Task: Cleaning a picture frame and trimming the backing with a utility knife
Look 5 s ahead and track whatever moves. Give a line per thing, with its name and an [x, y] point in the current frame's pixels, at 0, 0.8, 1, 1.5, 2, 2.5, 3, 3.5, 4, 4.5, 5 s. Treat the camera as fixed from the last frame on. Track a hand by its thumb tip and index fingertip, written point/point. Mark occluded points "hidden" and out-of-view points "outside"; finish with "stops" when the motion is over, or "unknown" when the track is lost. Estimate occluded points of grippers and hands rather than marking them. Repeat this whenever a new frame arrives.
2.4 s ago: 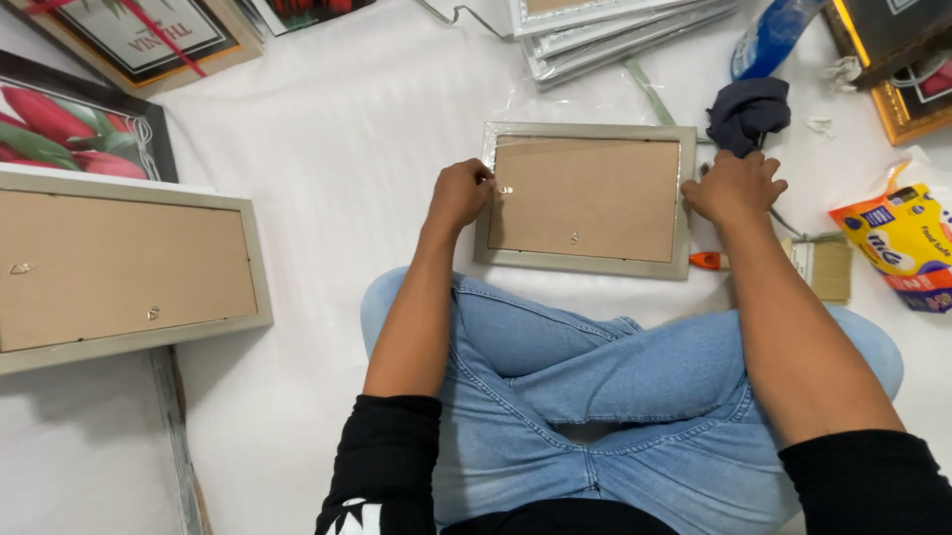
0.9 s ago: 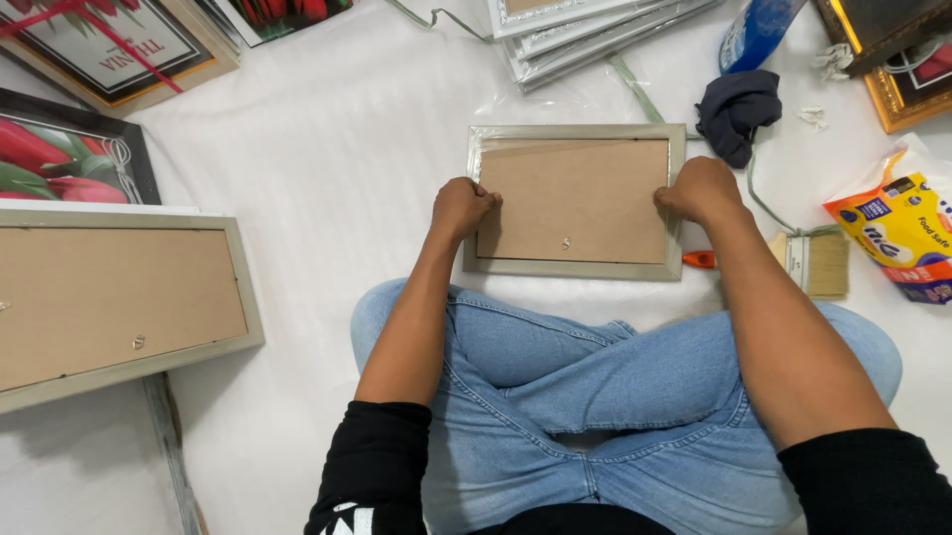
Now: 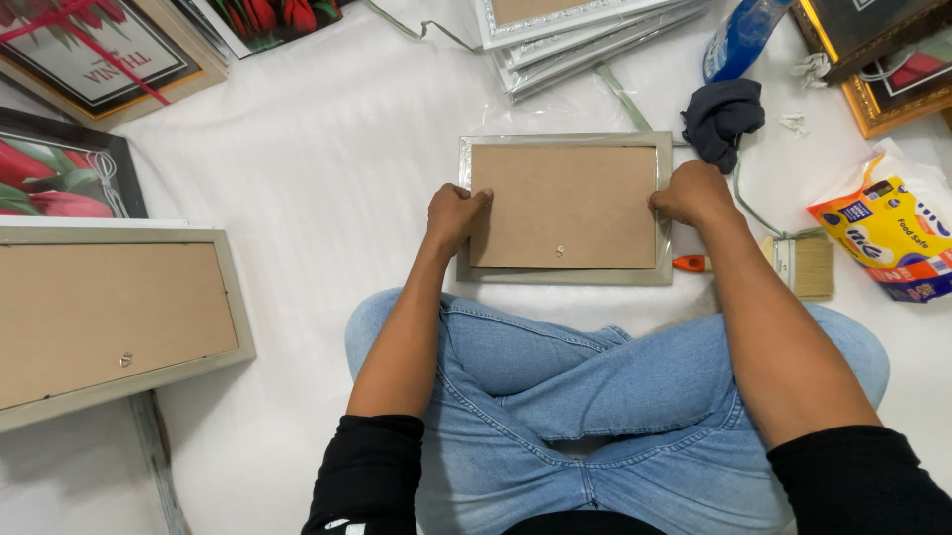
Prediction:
brown backing board: [562, 207] [477, 128] [366, 114] [351, 156] [363, 155] [356, 152] [349, 128] [314, 125] [687, 163] [776, 279] outside
dark gray cloth: [721, 122] [721, 122] [721, 122] [721, 122] [721, 122] [721, 122] [706, 119] [740, 117] [645, 285] [883, 279] outside
left hand: [491, 195]/[469, 201] [358, 154]/[378, 175] [295, 185]/[321, 196] [338, 203]/[353, 211] [387, 190]/[363, 218] [342, 202]/[353, 215] [337, 188]/[347, 194] [282, 198]/[290, 182] [544, 226]/[585, 210] [633, 270]/[650, 291] [851, 430]/[832, 440]
right hand: [653, 200]/[677, 198] [678, 182]/[683, 201] [678, 183]/[684, 199] [729, 174]/[727, 177] [750, 177]/[741, 183] [693, 157]/[723, 104] [689, 160]/[716, 114] [748, 123]/[769, 129] [612, 306]/[603, 240] [757, 269]/[772, 210] [844, 483]/[919, 423]

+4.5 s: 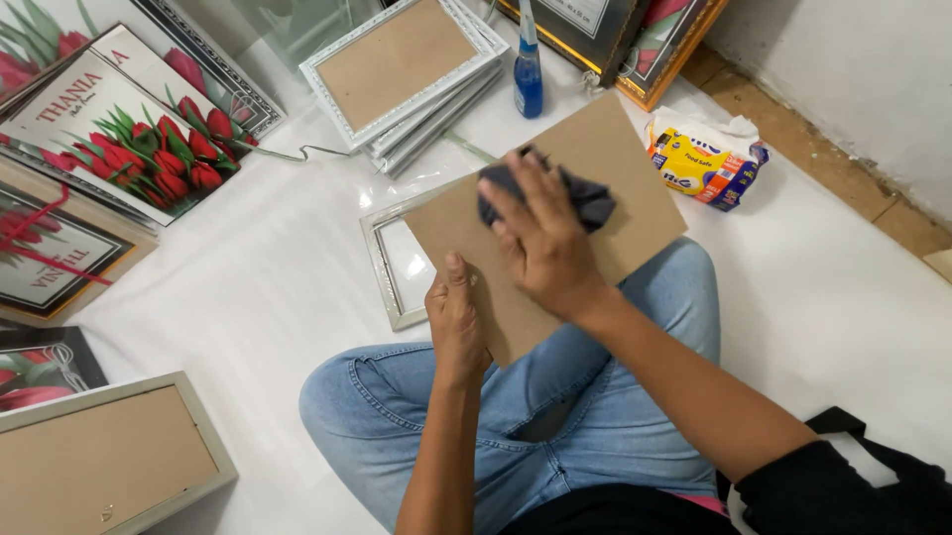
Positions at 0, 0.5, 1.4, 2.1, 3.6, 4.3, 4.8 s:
brown backing board: [544, 230] [717, 314] [894, 406] [871, 380] [623, 236] [481, 239] [454, 232]
dark gray cloth: [543, 196] [680, 305] [890, 413] [868, 386] [611, 217] [523, 164] [449, 206]
left hand: [447, 261]/[473, 274] [622, 310]/[623, 325] [849, 422]/[844, 428] [821, 385]/[818, 397] [580, 240]/[568, 235] [411, 234]/[431, 242] [387, 235]/[406, 249]
right hand: [496, 223]/[479, 183] [615, 344]/[617, 277] [821, 502]/[877, 511] [908, 496]/[931, 506] [557, 272]/[569, 197] [507, 177]/[506, 142] [434, 236]/[422, 197]

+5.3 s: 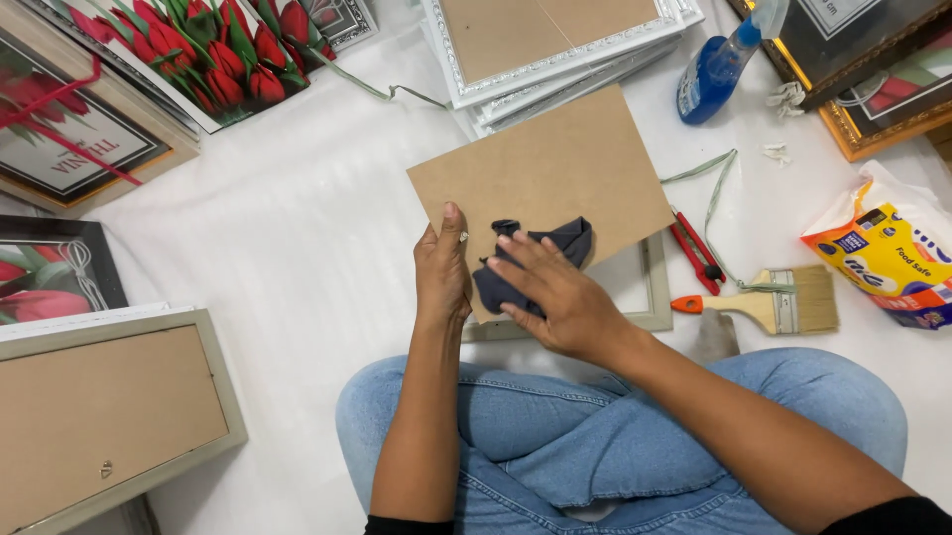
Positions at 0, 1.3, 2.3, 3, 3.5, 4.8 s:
brown backing board: [538, 201] [550, 242] [504, 225] [595, 268] [539, 242] [336, 211]
dark gray cloth: [533, 265] [725, 167] [552, 291] [581, 249] [566, 231] [730, 227]
left hand: [448, 203]/[465, 216] [428, 220]/[444, 243] [447, 228]/[453, 212] [532, 224]/[569, 236] [465, 217]/[497, 219] [302, 257]/[316, 234]
right hand: [498, 308]/[488, 262] [729, 125]/[750, 93] [522, 371]/[506, 307] [536, 270]/[534, 226] [547, 253]/[539, 212] [750, 248]/[751, 243]

